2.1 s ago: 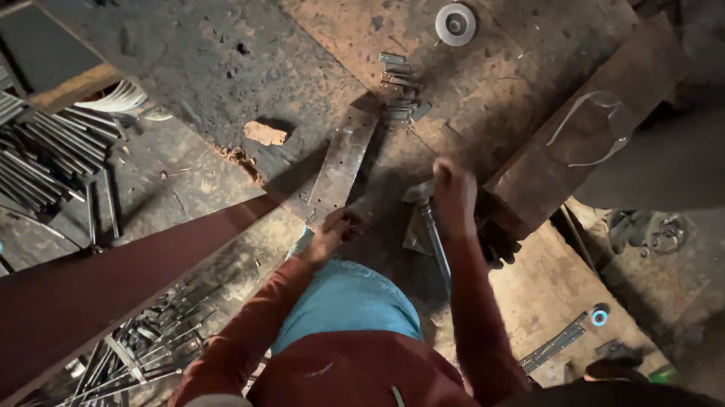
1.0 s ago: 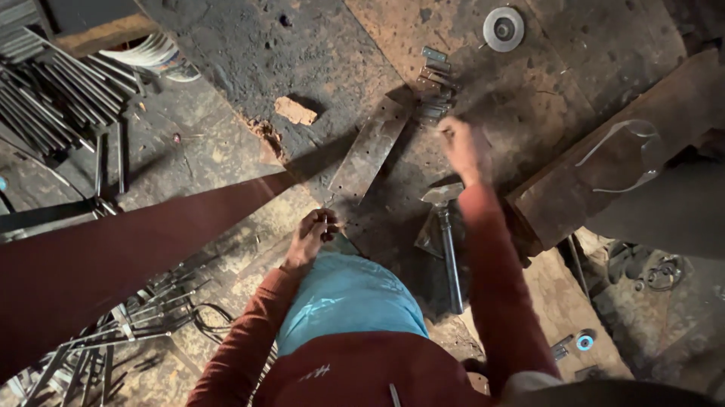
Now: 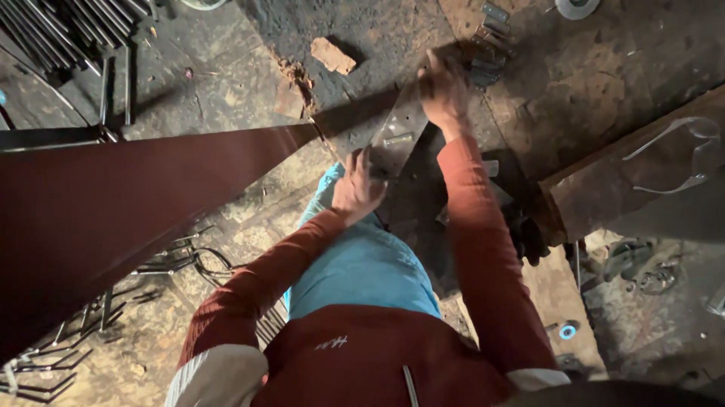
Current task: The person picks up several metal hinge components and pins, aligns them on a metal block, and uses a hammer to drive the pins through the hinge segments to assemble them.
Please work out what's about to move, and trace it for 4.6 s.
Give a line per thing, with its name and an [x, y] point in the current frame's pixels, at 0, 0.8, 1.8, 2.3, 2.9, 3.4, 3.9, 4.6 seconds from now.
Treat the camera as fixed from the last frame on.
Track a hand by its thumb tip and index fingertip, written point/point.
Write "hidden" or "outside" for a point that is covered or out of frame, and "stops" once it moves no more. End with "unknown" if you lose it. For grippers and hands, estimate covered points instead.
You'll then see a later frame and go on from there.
steel hammer: [489, 170] [489, 170] [489, 170] [469, 182] stops
rectangular metal block with holes: [406, 124] [413, 100] stops
left hand: [386, 183]/[368, 144] [370, 185]/[379, 171] [399, 108]/[395, 95] [403, 113]/[399, 108] [403, 114]/[399, 110] [403, 114]/[399, 110] [403, 114]/[402, 110] [406, 115]/[404, 104]
right hand: [422, 72]/[431, 51] [396, 144]/[427, 122] [431, 162]/[450, 137] [453, 215]/[480, 200] [454, 210]/[478, 198] stops

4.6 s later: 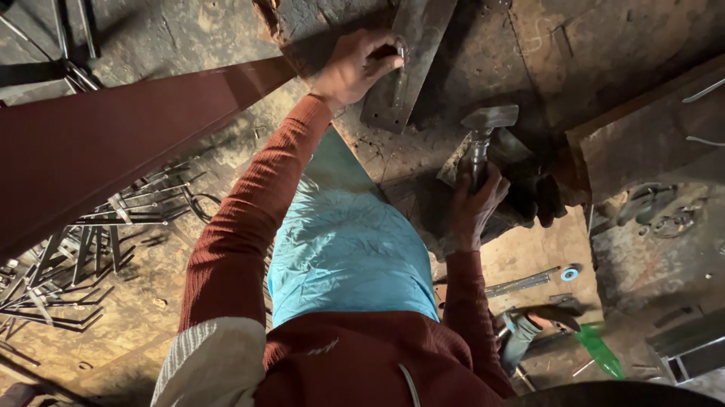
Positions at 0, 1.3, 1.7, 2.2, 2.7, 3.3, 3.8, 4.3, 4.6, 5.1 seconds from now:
steel hammer: [478, 150] [431, 121] [597, 297] [459, 155] [449, 186] [452, 180] [452, 180] [452, 180] [453, 181] [448, 156]
small steel pin punch: [401, 52] hidden [403, 74] [389, 68] [385, 52] [398, 59] [401, 58] [401, 57] [402, 57] [400, 73]
left hand: [404, 63]/[401, 48] [407, 80]/[415, 66] [400, 82]/[405, 69] [386, 76]/[388, 64] [384, 56]/[389, 44] [397, 67]/[397, 56] [400, 68]/[401, 57] [400, 67]/[400, 53] [400, 67]/[401, 51] [402, 77]/[403, 68]
right hand: [465, 174]/[488, 162] [434, 153]/[451, 138] [494, 196]/[501, 181] [452, 177]/[457, 172] [444, 203]/[446, 207] [443, 199]/[444, 207] [443, 199]/[445, 207] [444, 197]/[446, 203] [444, 198]/[447, 207] [445, 180]/[447, 176]

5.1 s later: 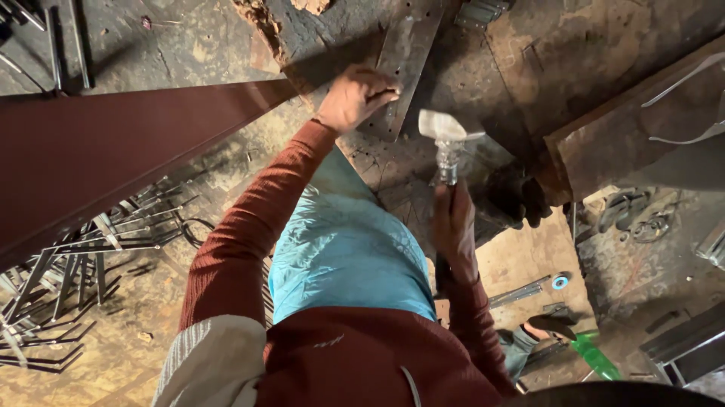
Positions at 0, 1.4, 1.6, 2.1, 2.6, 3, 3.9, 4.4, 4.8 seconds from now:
steel hammer: [449, 161] [454, 193] stops
small steel pin punch: [397, 92] [374, 72] [369, 80] [384, 79] [392, 83] stops
left hand: [398, 94]/[400, 87] [373, 78]/[372, 68] [368, 83]/[367, 77] [386, 87]/[381, 79] [393, 91]/[390, 82] stops
right hand: [442, 187]/[443, 185] [441, 213]/[446, 209] [442, 212]/[445, 218] stops

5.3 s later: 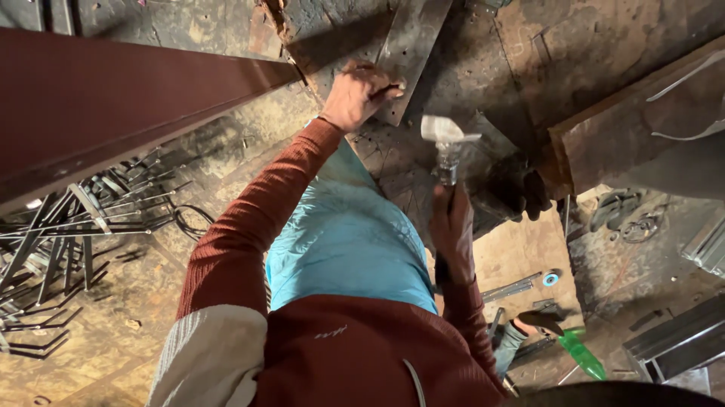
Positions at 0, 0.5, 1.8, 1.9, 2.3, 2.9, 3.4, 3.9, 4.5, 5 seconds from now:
steel hammer: [447, 162] [443, 127] [442, 187] stops
small steel pin punch: [401, 86] hidden [368, 72] [373, 73] [395, 71] stops
left hand: [400, 94]/[395, 82] [397, 97]/[397, 86] [369, 76]/[367, 73] [374, 79]/[370, 73] [397, 81]/[390, 64] stops
right hand: [440, 187]/[440, 190] [438, 169]/[443, 167] [436, 203]/[439, 209] [436, 203]/[439, 210] [436, 201]/[439, 209] [435, 200]/[441, 209] [436, 201]/[440, 208] [435, 200]/[438, 207] [433, 200]/[437, 206] [434, 200]/[437, 201]

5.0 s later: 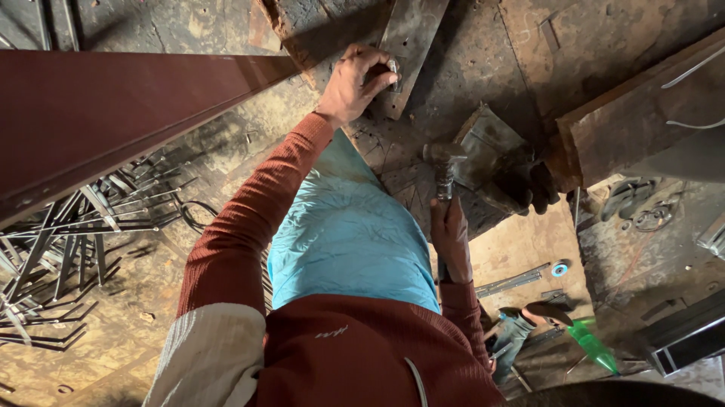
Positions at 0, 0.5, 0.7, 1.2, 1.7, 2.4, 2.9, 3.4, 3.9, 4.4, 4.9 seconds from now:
steel hammer: [444, 183] [444, 184] [444, 184] [444, 185] [434, 183] [440, 167] [434, 182] stops
small steel pin punch: [394, 69] [394, 70] [395, 71] [392, 70] [389, 71] [374, 69] [345, 114] [330, 121] [363, 133] [358, 171] [349, 178]
round metal disc: hidden hidden hidden hidden outside outside outside outside [591, 11] stops
left hand: [396, 79]/[387, 63] [395, 80]/[387, 64] [396, 81]/[387, 65] [394, 80]/[388, 68] [390, 84]/[385, 70] [374, 73]/[369, 69] [340, 122]/[340, 119] [325, 119]/[325, 119] [363, 139]/[365, 133] [356, 171]/[361, 165] [348, 180]/[348, 171]
right hand: [435, 200]/[438, 201] [434, 201]/[438, 203] [434, 202]/[439, 203] [434, 204]/[440, 205] [428, 209]/[438, 203] [447, 190]/[463, 177] [559, 11]/outside outside [502, 151]/[515, 141] [463, 194]/[483, 182] [434, 196]/[452, 190]

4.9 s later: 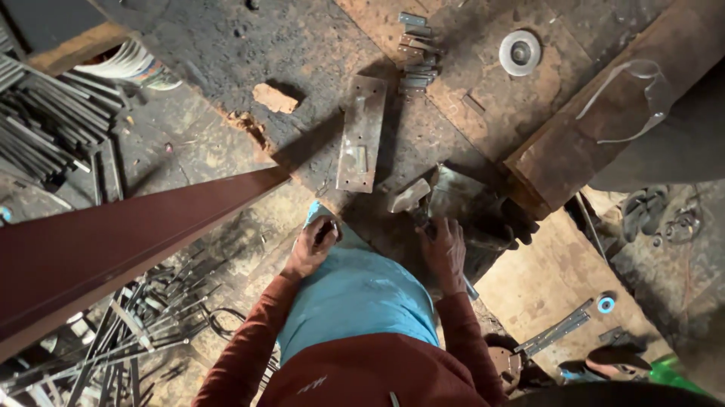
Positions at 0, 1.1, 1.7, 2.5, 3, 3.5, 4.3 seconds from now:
steel hammer: [424, 220] [424, 221] [417, 214] [454, 190] stops
small steel pin punch: [335, 231] [332, 227] hidden hidden [496, 191] stops
small metal hinge leaf: [412, 19] [412, 19] [412, 19] [412, 19] [412, 19] [412, 19] outside
left hand: [334, 233]/[333, 225] [327, 231]/[337, 225] [336, 224]/[336, 225] [427, 223]/[433, 192] [460, 137]/[465, 119] [447, 45]/[451, 1] [440, 15]/[449, 14]
right hand: [419, 229]/[433, 220] [420, 233]/[436, 224] [417, 234]/[428, 228] [425, 212]/[424, 210] [505, 181]/[499, 188] stops

